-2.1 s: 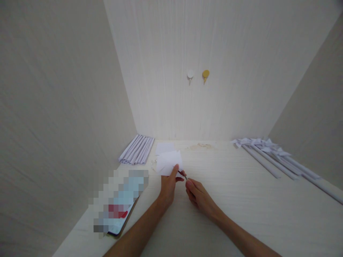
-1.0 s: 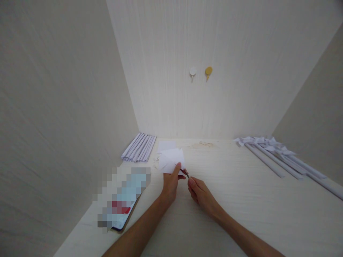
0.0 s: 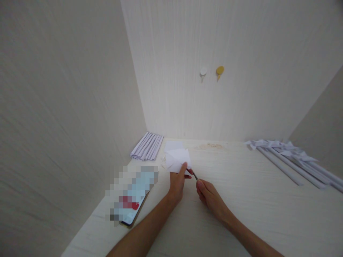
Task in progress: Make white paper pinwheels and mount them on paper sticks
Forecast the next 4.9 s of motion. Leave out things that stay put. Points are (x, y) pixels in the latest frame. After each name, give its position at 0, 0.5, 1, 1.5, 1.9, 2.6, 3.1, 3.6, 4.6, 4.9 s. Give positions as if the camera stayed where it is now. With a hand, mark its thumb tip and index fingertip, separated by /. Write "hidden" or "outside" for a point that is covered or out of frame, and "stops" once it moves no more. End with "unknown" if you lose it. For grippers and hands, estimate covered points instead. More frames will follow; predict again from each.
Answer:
white paper square for a pinwheel: (178, 160) (189, 163) (192, 165) (195, 164) (196, 167) (189, 164) (192, 166) (192, 164) (181, 158) (183, 159)
small thread snips: (196, 178) (209, 177) (212, 176) (216, 175) (222, 172) (211, 175) (212, 175) (212, 174) (206, 177) (199, 176)
left hand: (187, 162)/(188, 165) (197, 168)/(194, 168) (201, 172)/(198, 176) (192, 165)/(192, 168) (200, 173)/(197, 174) (198, 170)/(194, 172) (200, 172)/(197, 175) (199, 171)/(196, 171) (191, 164)/(188, 163) (193, 165)/(192, 164)
right hand: (197, 179)/(201, 193) (193, 182)/(197, 182) (195, 181)/(204, 184) (201, 176)/(207, 178) (208, 171)/(210, 177) (199, 179)/(199, 179) (198, 178)/(202, 182) (200, 175)/(203, 181) (205, 172)/(203, 184) (199, 178)/(201, 190)

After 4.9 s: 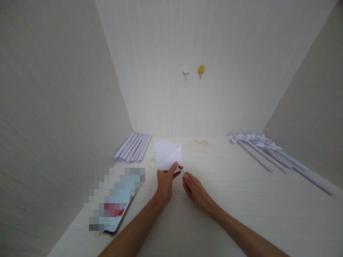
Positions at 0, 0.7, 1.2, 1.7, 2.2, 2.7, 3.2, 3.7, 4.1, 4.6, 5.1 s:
white paper square for a pinwheel: (168, 157) (169, 158) (169, 158) (168, 158) (168, 157) (171, 158) (190, 174) (187, 169) (182, 165) (175, 160) (173, 157)
small thread snips: (184, 173) (184, 172) (184, 171) (183, 171) (184, 171) (194, 168) (201, 159) (185, 143) (183, 144) (183, 145) (187, 146)
left hand: (178, 162)/(177, 162) (178, 163)/(179, 164) (178, 162)/(178, 164) (178, 162)/(178, 163) (178, 162)/(179, 164) (179, 163)/(177, 163) (189, 184)/(191, 172) (187, 180)/(189, 172) (184, 175)/(185, 168) (181, 168)/(179, 166) (179, 166)/(177, 165)
right hand: (184, 175)/(186, 186) (184, 174)/(187, 187) (184, 174)/(187, 187) (184, 174)/(187, 186) (183, 174)/(188, 187) (192, 167)/(190, 178) (199, 159)/(197, 162) (185, 144)/(185, 145) (185, 146)/(182, 146) (185, 144)/(183, 143) (184, 169)/(186, 174)

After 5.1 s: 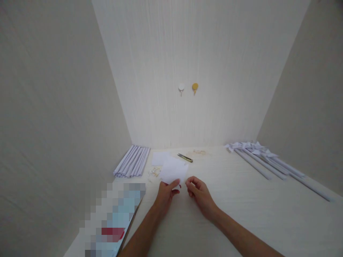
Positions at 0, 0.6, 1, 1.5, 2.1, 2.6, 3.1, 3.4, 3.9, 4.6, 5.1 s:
white paper square for a pinwheel: (174, 171) (179, 175) (179, 178) (178, 174) (180, 175) (182, 173) (180, 171) (181, 173) (180, 173) (180, 174) (180, 176)
left hand: (180, 180)/(178, 179) (184, 183)/(183, 183) (185, 183)/(183, 184) (183, 182)/(181, 182) (185, 182)/(182, 181) (178, 177)/(176, 177) (182, 180)/(181, 179) (183, 181)/(182, 181) (182, 180)/(181, 181) (178, 177)/(176, 181) (183, 181)/(181, 183)
right hand: (185, 183)/(188, 187) (182, 185)/(183, 187) (183, 187)/(184, 189) (182, 192)/(185, 191) (183, 188)/(185, 190) (189, 181)/(193, 186) (182, 185)/(184, 189) (182, 189)/(185, 193) (183, 189)/(185, 193) (182, 189)/(182, 190) (187, 181)/(188, 186)

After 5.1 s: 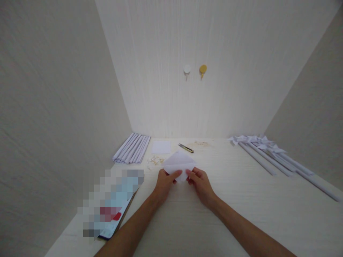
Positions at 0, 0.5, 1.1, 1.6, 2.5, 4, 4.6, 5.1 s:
left hand: (182, 170)/(180, 172) (180, 169)/(178, 170) (180, 169)/(179, 170) (182, 169)/(179, 171) (181, 171)/(179, 171) (182, 171)/(181, 169) (179, 168)/(178, 164) (180, 169)/(179, 168)
right hand: (186, 170)/(187, 175) (180, 178)/(180, 180) (179, 181)/(180, 184) (179, 181)/(182, 185) (190, 166)/(194, 170) (179, 180)/(181, 184) (182, 178)/(181, 178) (184, 172)/(185, 175)

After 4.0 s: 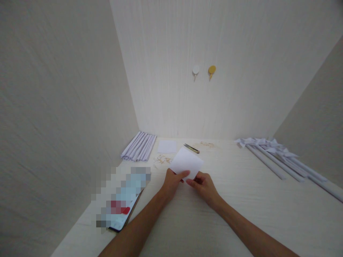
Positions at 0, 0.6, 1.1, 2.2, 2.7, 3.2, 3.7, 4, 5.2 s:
white paper square for a pinwheel: (185, 164) (184, 164) (186, 167) (188, 172) (188, 172) (189, 171) (187, 174) (187, 176) (186, 169)
left hand: (189, 171)/(187, 169) (186, 168)/(184, 164) (187, 168)/(186, 168) (189, 175)/(189, 176) (189, 174)/(189, 173) (190, 171)/(189, 170) (188, 175)/(187, 170) (189, 177)/(185, 168) (188, 171)/(184, 164)
right hand: (186, 179)/(187, 183) (189, 178)/(188, 177) (191, 172)/(191, 175) (191, 173)/(192, 177) (191, 172)/(191, 176) (191, 172)/(199, 162) (192, 173)/(201, 162) (190, 175)/(199, 163) (191, 172)/(192, 175)

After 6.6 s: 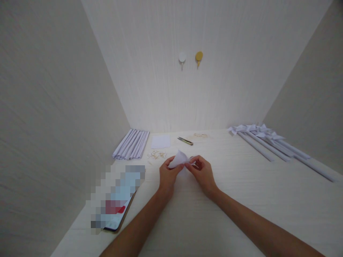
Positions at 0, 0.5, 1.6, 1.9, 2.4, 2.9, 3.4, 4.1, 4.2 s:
white paper square for a pinwheel: (181, 161) (182, 168) (178, 161) (179, 161) (181, 162) (181, 162) (183, 162) (179, 174) (180, 173)
left hand: (184, 164)/(179, 157) (183, 167)/(180, 158) (179, 162)/(174, 156) (181, 163)/(175, 157) (183, 165)/(179, 159) (184, 165)/(177, 156) (185, 164)/(177, 157) (180, 173)/(177, 160) (180, 173)/(176, 159)
right hand: (185, 164)/(191, 164) (185, 166)/(196, 160) (183, 166)/(182, 168) (184, 165)/(182, 169) (184, 166)/(184, 170) (184, 166)/(185, 171) (187, 164)/(196, 161) (183, 173)/(186, 160) (183, 173)/(187, 158)

